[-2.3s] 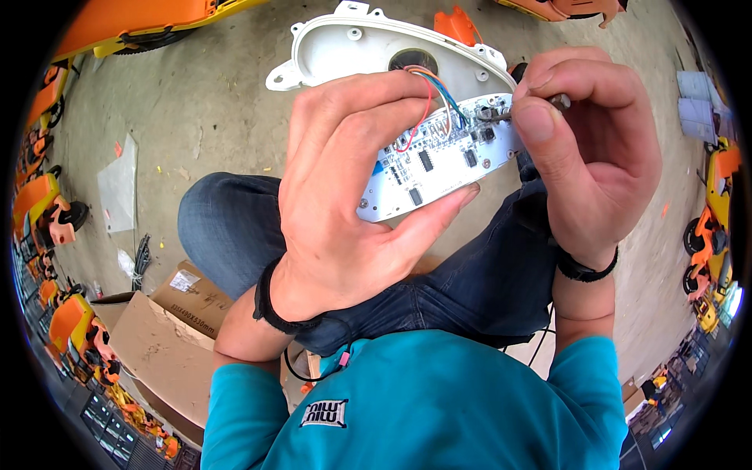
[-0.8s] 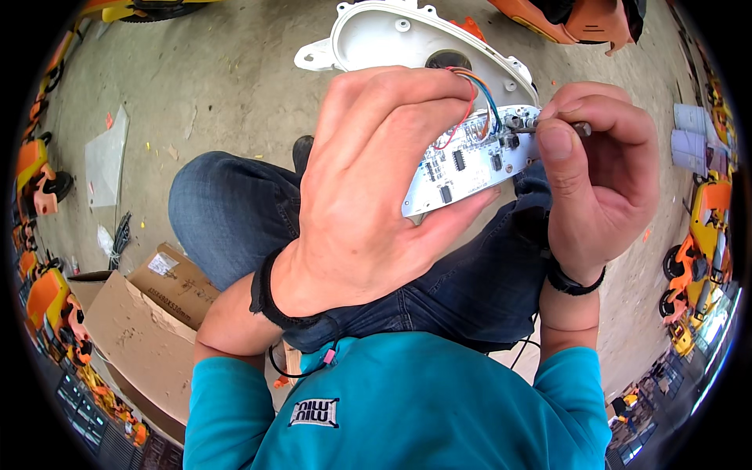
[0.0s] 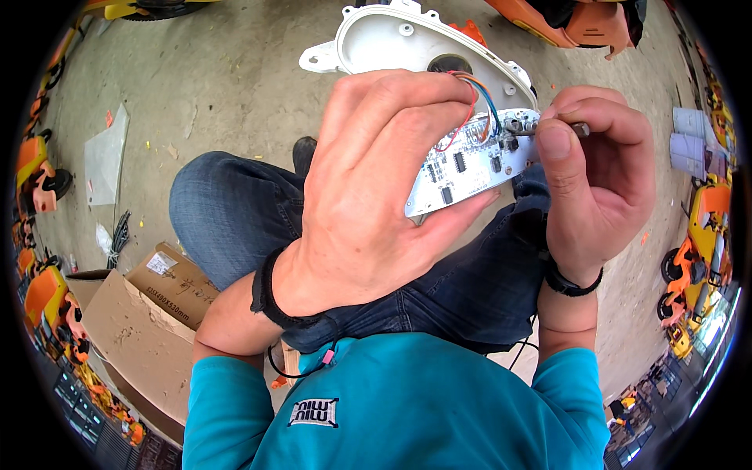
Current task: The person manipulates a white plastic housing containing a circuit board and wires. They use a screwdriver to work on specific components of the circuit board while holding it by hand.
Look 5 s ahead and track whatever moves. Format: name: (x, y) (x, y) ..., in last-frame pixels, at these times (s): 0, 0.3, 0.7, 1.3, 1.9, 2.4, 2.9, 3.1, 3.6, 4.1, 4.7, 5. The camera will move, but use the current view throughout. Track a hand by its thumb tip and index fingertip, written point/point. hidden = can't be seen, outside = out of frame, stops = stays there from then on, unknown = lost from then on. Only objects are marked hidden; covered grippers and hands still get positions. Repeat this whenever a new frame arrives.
white plastic housing: (419, 52) (419, 51) (419, 51) (413, 74) (414, 70) (413, 66) (414, 62) stops
metal screwdriver bit: (550, 132) (551, 131) (540, 134) (546, 149) (544, 141) (549, 138) (548, 138) (544, 143) stops
left hand: (464, 185)/(467, 112) (466, 186)/(470, 112) (464, 184)/(468, 111) (464, 197)/(454, 127) (465, 196)/(458, 122) (466, 194)/(461, 120) stops
right hand: (538, 134)/(563, 113) (537, 134)/(565, 115) (535, 134)/(562, 116) (518, 158)/(562, 133) (515, 152)/(557, 127) (520, 152)/(560, 126) (519, 153)/(561, 128) (514, 156)/(557, 130) (509, 157)/(557, 129) (510, 158)/(556, 135) (512, 156)/(559, 131) (512, 152)/(560, 130)

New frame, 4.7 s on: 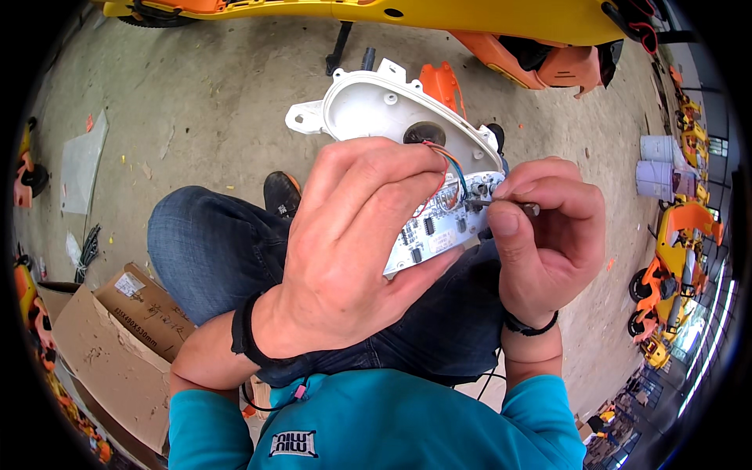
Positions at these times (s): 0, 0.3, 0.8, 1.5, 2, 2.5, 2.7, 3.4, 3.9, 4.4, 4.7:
white circuit board with wires: (436, 223) (435, 223) (435, 223) (435, 223) (435, 223) (435, 223) (434, 224) (429, 223) (421, 217) stops
metal screwdriver bit: (503, 204) (507, 201) (506, 202) (502, 207) (503, 208) (505, 204) (508, 203) (502, 202) (504, 188) stops
right hand: (479, 213)/(524, 191) (479, 210)/(524, 190) (476, 212)/(524, 190) (473, 214)/(522, 193) (472, 216)/(520, 192) (479, 211)/(521, 189) (477, 212)/(518, 190) (481, 210)/(515, 186) (488, 200)/(497, 160) (485, 203)/(491, 159) (482, 206)/(493, 163)

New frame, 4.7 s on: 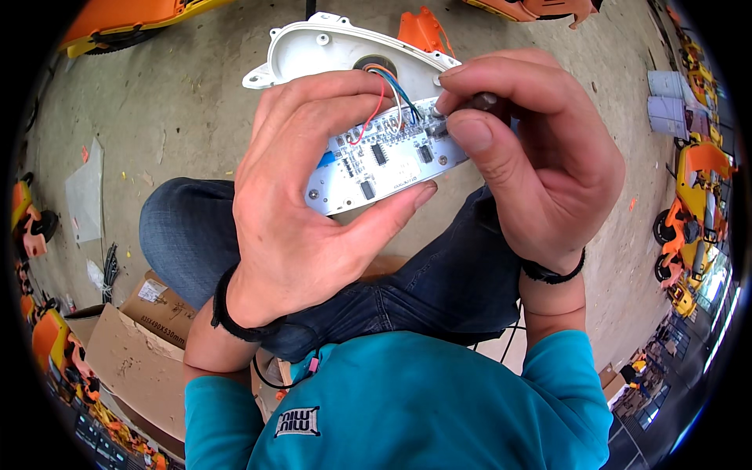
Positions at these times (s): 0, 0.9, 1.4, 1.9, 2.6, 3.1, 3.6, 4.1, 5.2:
white plastic housing: (350, 55) (353, 54) (353, 55) (353, 55) (352, 55) (352, 55) (355, 58) (356, 58) (344, 70)
metal screwdriver bit: (470, 107) (467, 110) (463, 106) (467, 109) (469, 109) (463, 103) (464, 111) (462, 109) (497, 102)
right hand: (446, 128)/(449, 74) (447, 126)/(444, 77) (445, 125)/(443, 75) (451, 124)/(448, 80) (449, 124)/(449, 81) (446, 123)/(443, 78) (449, 128)/(450, 90) (449, 129)/(451, 91) (485, 121)/(492, 82)

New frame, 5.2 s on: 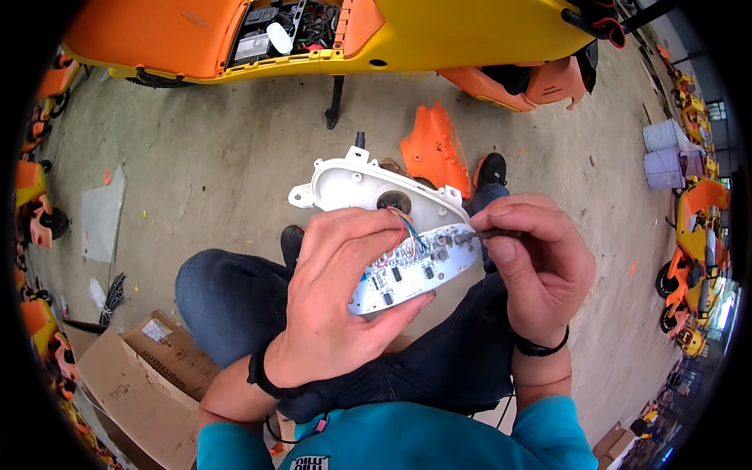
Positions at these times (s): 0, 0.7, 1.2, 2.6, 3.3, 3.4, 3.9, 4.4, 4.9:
white circuit board with wires: (409, 269) (406, 265) hidden (409, 269) (409, 278) (408, 279) (406, 281) (404, 286) (403, 287)
metal screwdriver bit: (490, 234) (477, 238) (469, 241) (468, 248) (471, 246) (471, 247) (463, 251) stops
right hand: (480, 248)/(488, 219) (477, 247)/(484, 221) (470, 249)/(476, 227) (473, 250)/(471, 235) (471, 252)/(479, 230) (470, 252)/(479, 230) (467, 254)/(475, 235) (470, 259)/(477, 240) (462, 260)/(467, 233)

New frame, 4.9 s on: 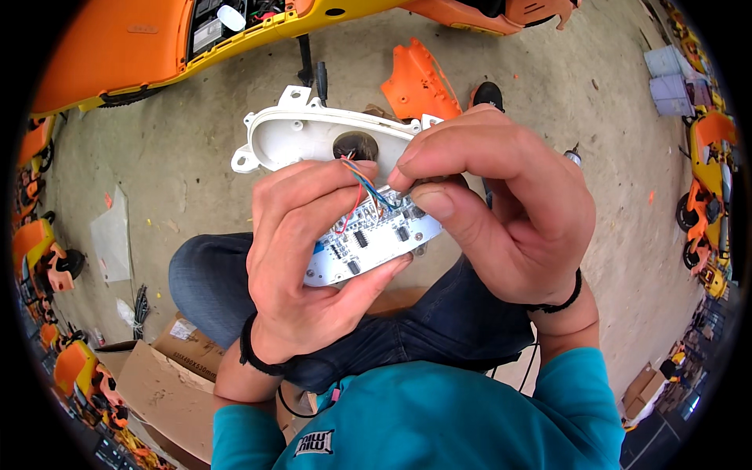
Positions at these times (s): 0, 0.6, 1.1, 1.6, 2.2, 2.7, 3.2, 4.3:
white circuit board with wires: (368, 239) (368, 238) (368, 238) (372, 239) (374, 246) (375, 241) (375, 237) (373, 219)
white plastic housing: (334, 139) (336, 140) (338, 141) (336, 143) (339, 153) (339, 148) (343, 143) (336, 126)
metal screwdriver bit: (418, 184) (420, 181) (423, 184) (428, 182) (422, 199) (420, 193) (424, 175) (410, 151)
right hand: (418, 196)/(411, 159) (419, 193)/(410, 160) (421, 192)/(413, 163) (424, 193)/(414, 166) (419, 207)/(424, 180) (424, 198)/(419, 172) (426, 191)/(414, 156) (417, 156)/(409, 117)

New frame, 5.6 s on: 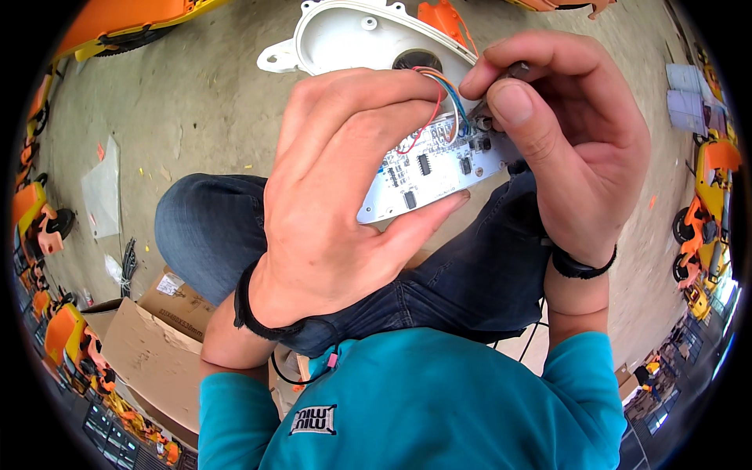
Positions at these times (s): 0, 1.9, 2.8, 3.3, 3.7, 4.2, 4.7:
white circuit board with wires: (429, 164) hidden (433, 177) (427, 183) (426, 178) (421, 172) (421, 171)
white plastic housing: (385, 45) hidden (390, 61) (388, 75) (388, 69) (388, 60) (388, 56)
metal screwdriver bit: (493, 92) (495, 97) (496, 109) (493, 118) (490, 109) (487, 100) (498, 99)
right hand: (507, 92)/(499, 49) (506, 99)/(502, 54) (504, 111)/(504, 77) (488, 128)/(488, 94) (493, 117)/(493, 83) (485, 107)/(482, 60) (511, 103)/(496, 45)

